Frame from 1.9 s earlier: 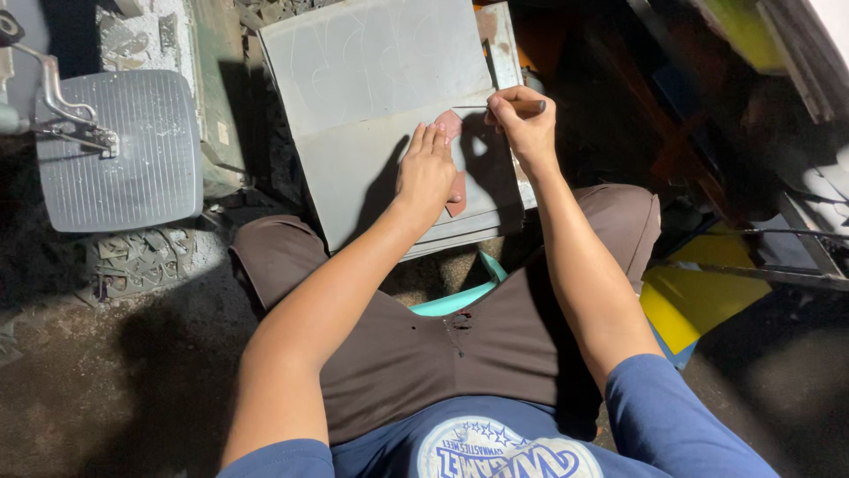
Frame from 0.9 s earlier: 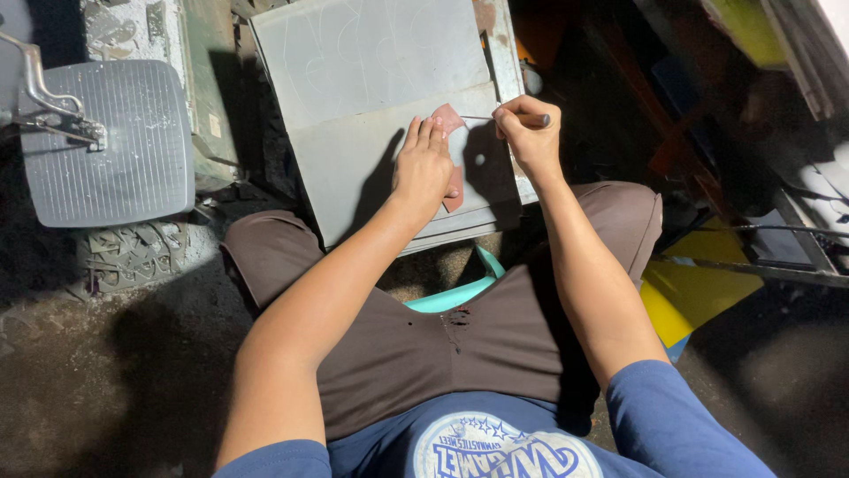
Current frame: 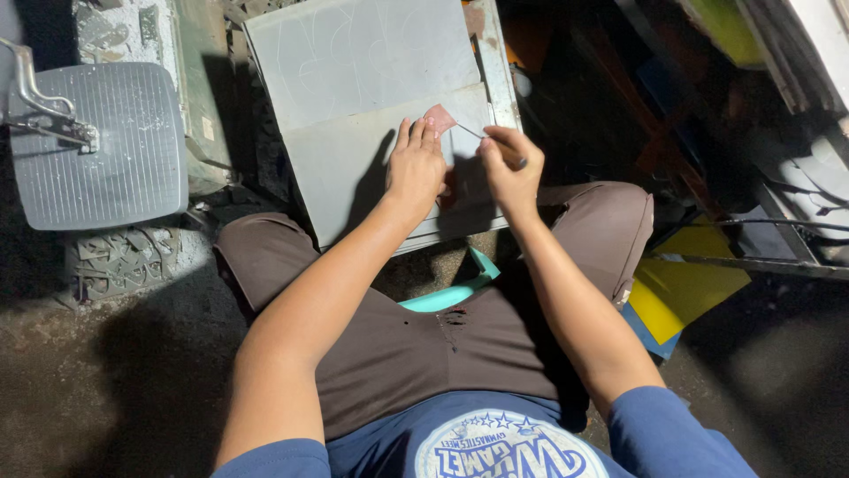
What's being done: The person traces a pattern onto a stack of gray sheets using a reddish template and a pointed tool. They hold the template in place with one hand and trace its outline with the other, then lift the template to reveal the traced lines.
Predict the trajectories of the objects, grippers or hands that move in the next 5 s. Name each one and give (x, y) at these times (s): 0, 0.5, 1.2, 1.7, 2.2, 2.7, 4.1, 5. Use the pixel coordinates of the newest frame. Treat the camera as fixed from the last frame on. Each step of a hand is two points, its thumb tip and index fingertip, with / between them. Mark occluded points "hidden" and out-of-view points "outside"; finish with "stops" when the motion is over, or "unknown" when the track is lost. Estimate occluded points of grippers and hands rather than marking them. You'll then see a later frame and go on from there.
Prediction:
pointed scribing tool with wooden handle: (494, 145) (486, 152) (483, 151) (482, 152) (461, 172) (479, 160) (498, 141) (492, 179)
left hand: (440, 191)/(432, 133) (438, 190)/(431, 131) (438, 188)/(431, 129) (438, 177)/(435, 129) (433, 177)/(439, 126) (436, 167)/(436, 123) (433, 183)/(431, 123) (431, 181)/(430, 121)
right hand: (485, 141)/(484, 133) (477, 143)/(476, 137) (474, 144)/(473, 139) (473, 146)/(473, 140) (456, 161)/(454, 158) (469, 153)/(466, 162) (491, 134)/(491, 141) (483, 170)/(476, 176)

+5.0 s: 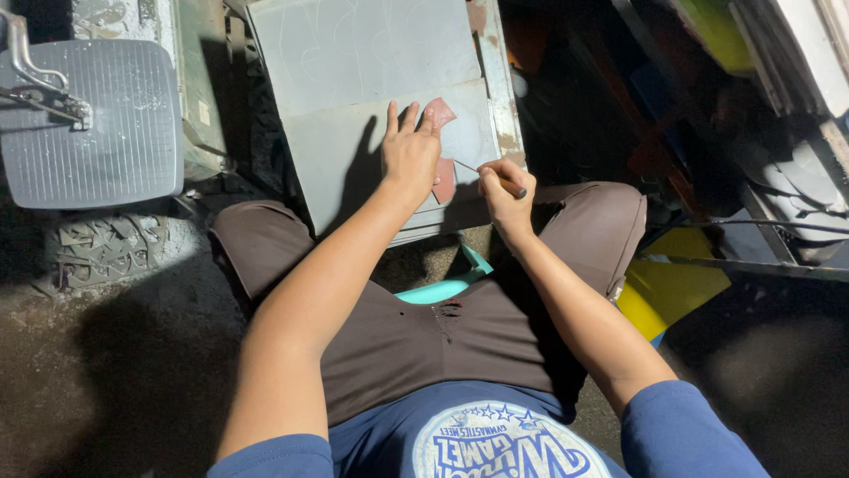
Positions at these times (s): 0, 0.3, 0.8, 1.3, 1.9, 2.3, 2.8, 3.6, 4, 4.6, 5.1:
reddish flat template: (436, 149) (437, 150) (437, 148) (438, 147) (440, 146) (431, 120) (442, 111) stops
pointed scribing tool with wooden handle: (494, 179) (488, 191) (482, 214) (466, 231) (445, 237) (472, 232) (482, 119) (497, 96) (493, 95) (500, 104) (509, 117)
left hand: (431, 180)/(433, 120) (430, 179)/(432, 121) (428, 176)/(429, 122) (427, 173)/(429, 128) (430, 145)/(431, 129) (426, 163)/(426, 148) (459, 157)/(453, 148) (452, 156)/(449, 144) stops
right hand: (486, 170)/(478, 176) (480, 182)/(474, 187) (475, 204)/(470, 206) (460, 218)/(458, 216) (442, 226)/(443, 223) (459, 213)/(458, 216) (475, 112)/(466, 100) (489, 82)/(484, 96) (486, 80)/(480, 95) (489, 90)/(486, 105) (501, 104)/(499, 119)

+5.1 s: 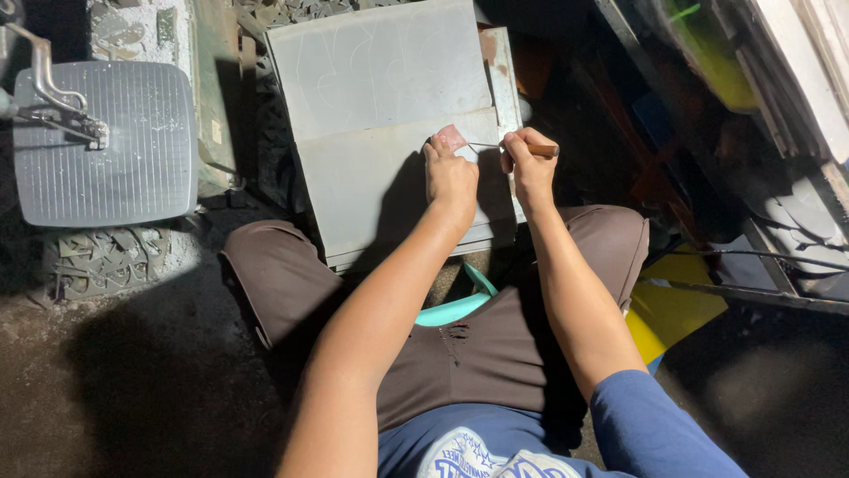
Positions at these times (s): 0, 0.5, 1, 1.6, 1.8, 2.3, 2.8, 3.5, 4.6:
reddish flat template: (450, 138) (448, 141) (447, 137) (448, 134) (448, 132) (441, 141) (441, 141) (443, 172) hidden
pointed scribing tool with wooden handle: (516, 147) (523, 133) (562, 309) (496, 141) (495, 146) (492, 147) (485, 145) (472, 122) (423, 148)
left hand: (455, 188)/(452, 170) (462, 179)/(452, 151) (455, 180)/(453, 170) (457, 186)/(454, 173) (455, 192)/(454, 169) (463, 203)/(456, 171) (469, 186)/(457, 156) (447, 205)/(457, 150) unknown
right hand: (509, 134)/(506, 148) (518, 143)/(514, 133) (493, 441)/(524, 409) (471, 146)/(457, 130) (468, 152)/(456, 138) (469, 150)/(455, 141) (475, 149)/(460, 140) (468, 130)/(464, 118) (412, 162)/(427, 158)

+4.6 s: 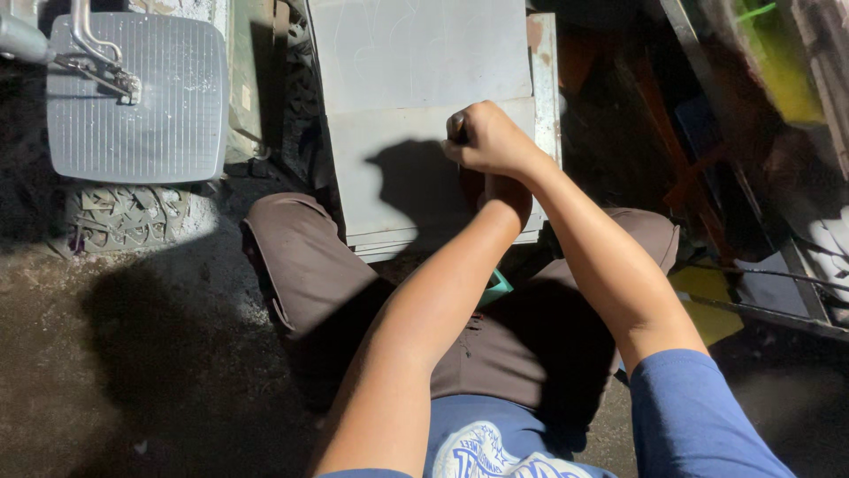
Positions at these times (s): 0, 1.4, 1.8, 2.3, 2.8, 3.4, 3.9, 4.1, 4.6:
pointed scribing tool with wooden handle: (460, 135) (449, 138) (451, 129) (456, 123) (465, 108) (476, 90) (496, 75) (505, 76) (566, 74)
right hand: (448, 149)/(464, 146) (442, 153)/(457, 148) (443, 141)/(455, 140) (447, 132)/(461, 135) (454, 119)/(464, 125) (465, 93)/(478, 102) (489, 62)/(501, 80) (500, 59)/(504, 73) (566, 56)/(570, 76)

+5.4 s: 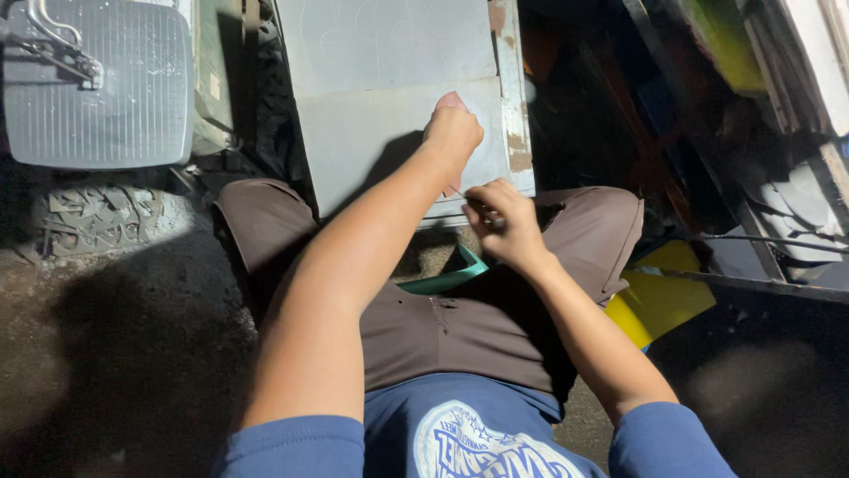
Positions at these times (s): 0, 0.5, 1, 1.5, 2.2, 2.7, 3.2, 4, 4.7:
reddish flat template: (451, 133) (449, 167) (451, 168) (450, 173) (443, 145) (443, 142) (407, 141) (368, 125) (404, 125)
pointed scribing tool with wooden handle: (479, 208) (445, 212) (440, 211) (442, 214) (455, 224) (462, 223) (545, 175) (562, 92) (559, 106)
left hand: (449, 149)/(456, 144) (449, 133)/(455, 133) (448, 134)/(454, 137) (449, 140)/(453, 142) (441, 143)/(448, 142) (441, 143)/(448, 137) (393, 159)/(410, 132) (376, 116)/(349, 77) (386, 136)/(400, 137)
right hand: (467, 208)/(469, 194) (434, 201)/(433, 183) (435, 203)/(431, 180) (436, 206)/(434, 187) (449, 221)/(446, 214) (455, 224)/(453, 212) (535, 164)/(534, 161) (550, 86)/(548, 77) (551, 99)/(545, 92)

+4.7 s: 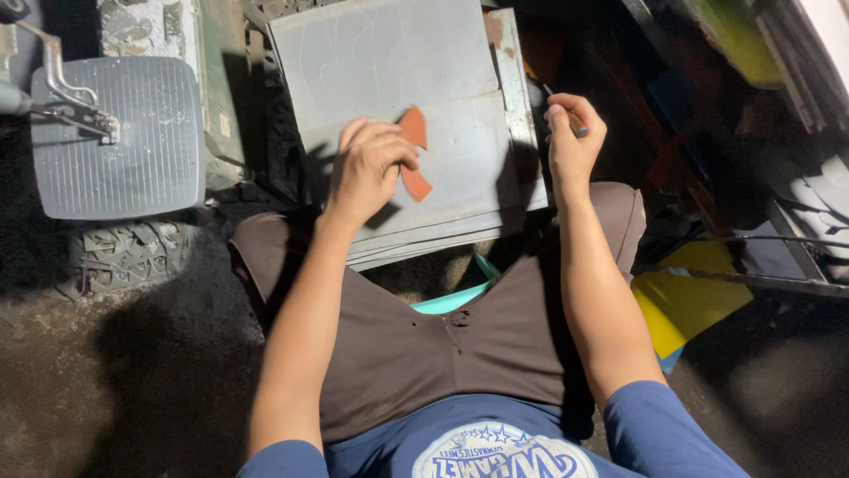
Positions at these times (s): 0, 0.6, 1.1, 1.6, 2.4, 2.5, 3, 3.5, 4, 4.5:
pointed scribing tool with wooden handle: (564, 113) (560, 120) (558, 123) (554, 122) (459, 130) (462, 134) stops
left hand: (392, 165)/(405, 166) (414, 197)/(404, 154) (419, 197)/(403, 156) (420, 197)/(407, 155) (421, 200)/(418, 156) (420, 200)/(419, 156) (420, 201)/(419, 158) (420, 200)/(417, 158) stops
right hand: (554, 107)/(548, 101) (545, 111)/(542, 105) (544, 114)/(539, 110) (542, 115)/(538, 110) (461, 155)/(451, 127) stops

